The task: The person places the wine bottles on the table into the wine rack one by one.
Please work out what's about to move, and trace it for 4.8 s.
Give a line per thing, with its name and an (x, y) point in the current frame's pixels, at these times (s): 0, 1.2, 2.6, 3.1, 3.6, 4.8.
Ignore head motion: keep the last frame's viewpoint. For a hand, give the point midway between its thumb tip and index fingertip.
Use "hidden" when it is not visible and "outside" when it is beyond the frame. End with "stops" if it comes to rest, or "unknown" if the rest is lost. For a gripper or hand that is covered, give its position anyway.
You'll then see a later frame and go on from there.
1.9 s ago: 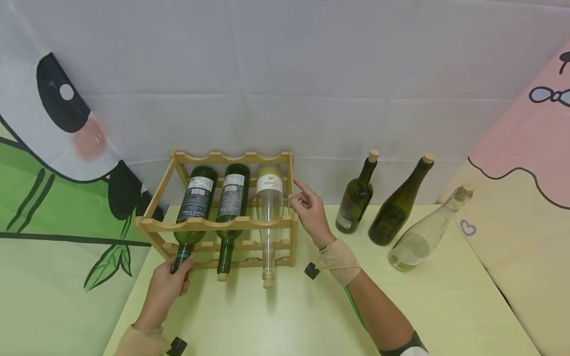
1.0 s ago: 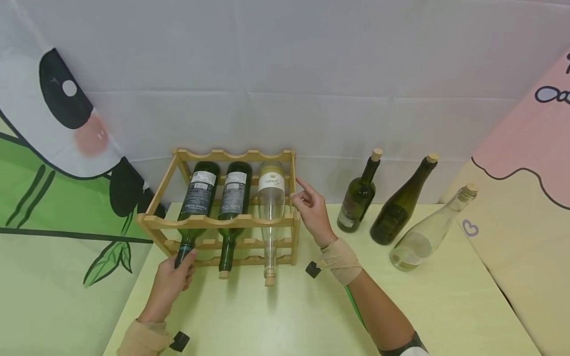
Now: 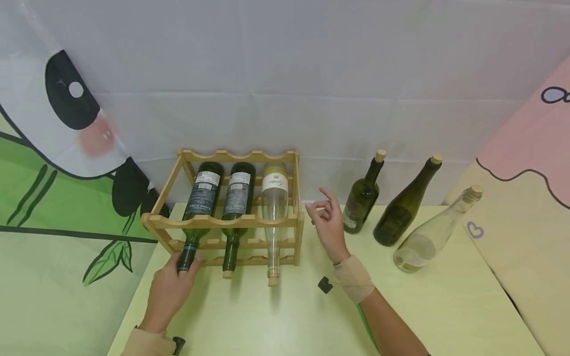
green wine bottle with maroon and cream label: (362, 197) (362, 197) (359, 198) (354, 202) (351, 210) (337, 229)
left hand: (188, 256) (200, 254) (280, 260) (281, 261) (282, 261) (296, 268)
right hand: (306, 195) (355, 201) (343, 204) (339, 205) (337, 208) (326, 217)

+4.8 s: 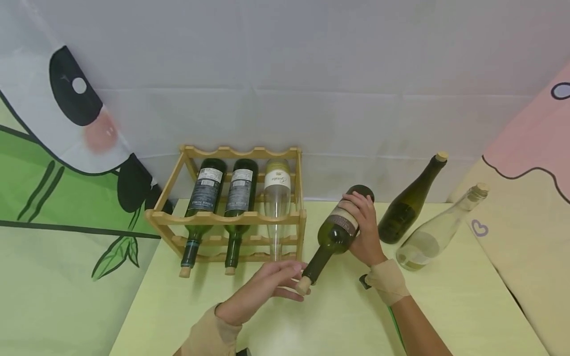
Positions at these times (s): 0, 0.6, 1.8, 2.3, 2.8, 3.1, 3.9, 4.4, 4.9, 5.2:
green wine bottle with maroon and cream label: (340, 227) (331, 238) (334, 236) (334, 238) (325, 229) (321, 220) (281, 184) (250, 178) (262, 189) (267, 190)
left hand: (299, 266) (310, 279) (303, 285) (302, 288) (295, 284) (290, 279) (260, 250) (241, 241) (256, 245) (263, 246)
right hand: (328, 214) (321, 226) (338, 214) (353, 203) unknown

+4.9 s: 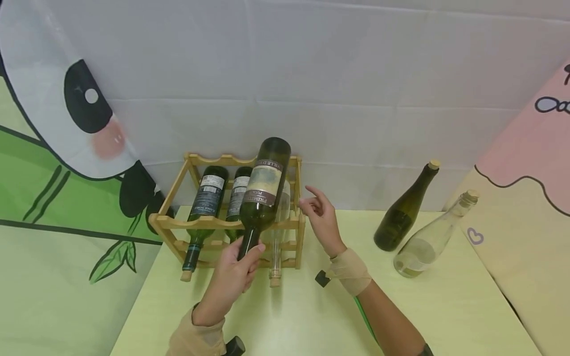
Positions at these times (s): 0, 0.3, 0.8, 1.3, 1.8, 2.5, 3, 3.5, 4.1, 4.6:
green wine bottle with maroon and cream label: (263, 193) (267, 194) (276, 197) (276, 195) (275, 192) (275, 189) (275, 189) (275, 186) (275, 182) (276, 180)
left hand: (257, 247) (263, 248) (272, 248) (275, 247) (277, 243) (277, 235) (278, 232) (279, 243) (278, 240) (278, 236)

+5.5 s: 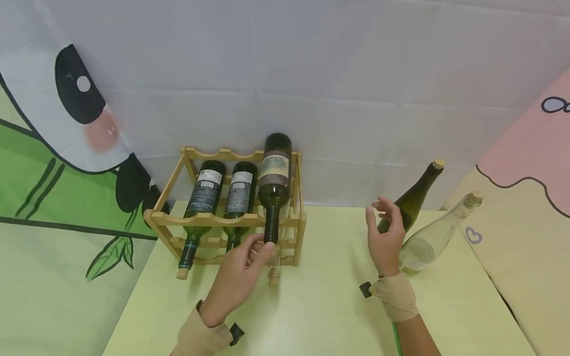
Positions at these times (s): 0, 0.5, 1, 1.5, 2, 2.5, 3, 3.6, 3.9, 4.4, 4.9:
tapered olive wine bottle with torn white label: (407, 208) (407, 208) (407, 208) (404, 205) (396, 202) (387, 205) (377, 211) (368, 218) (364, 221) stops
left hand: (263, 240) (226, 229) (228, 231) (225, 230) (226, 232) (226, 236) (228, 243) (229, 242) (231, 240) (238, 239) (257, 256)
right hand: (363, 204) (390, 197) (399, 193) (398, 192) (383, 202) (370, 211) (359, 217) (353, 222) (350, 223) (349, 224) (351, 218)

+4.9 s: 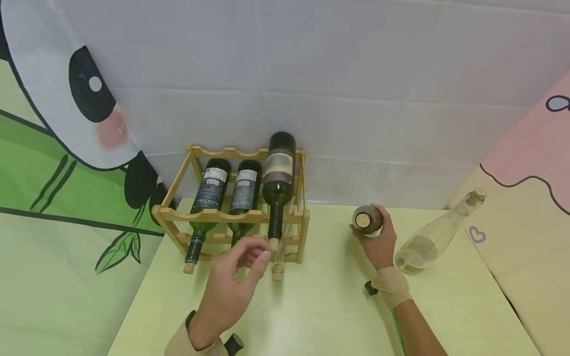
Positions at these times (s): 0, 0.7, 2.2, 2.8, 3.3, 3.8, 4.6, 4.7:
tapered olive wine bottle with torn white label: (366, 220) (360, 225) (345, 243) (346, 243) (346, 238) (341, 220) (314, 174) (307, 172)
left hand: (262, 250) (308, 275) (333, 286) unknown

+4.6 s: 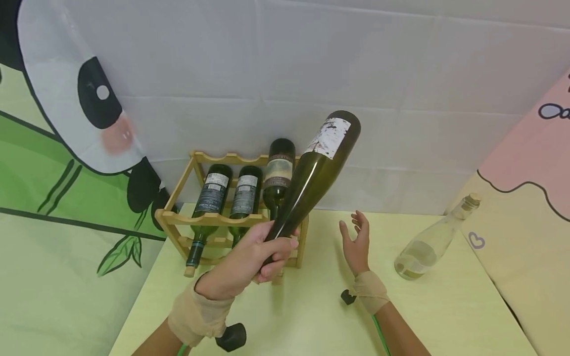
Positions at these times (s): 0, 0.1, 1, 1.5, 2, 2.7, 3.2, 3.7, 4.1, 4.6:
tapered olive wine bottle with torn white label: (312, 178) (305, 176) (230, 164) (223, 179) (228, 188) (233, 198) (234, 199) (235, 197) (237, 192) (237, 191)
left hand: (288, 242) (284, 239) (228, 223) (222, 229) (227, 238) (231, 248) (233, 252) (233, 246) (235, 239) (233, 231)
right hand: (340, 216) (341, 216) (329, 198) (314, 186) (294, 182) stops

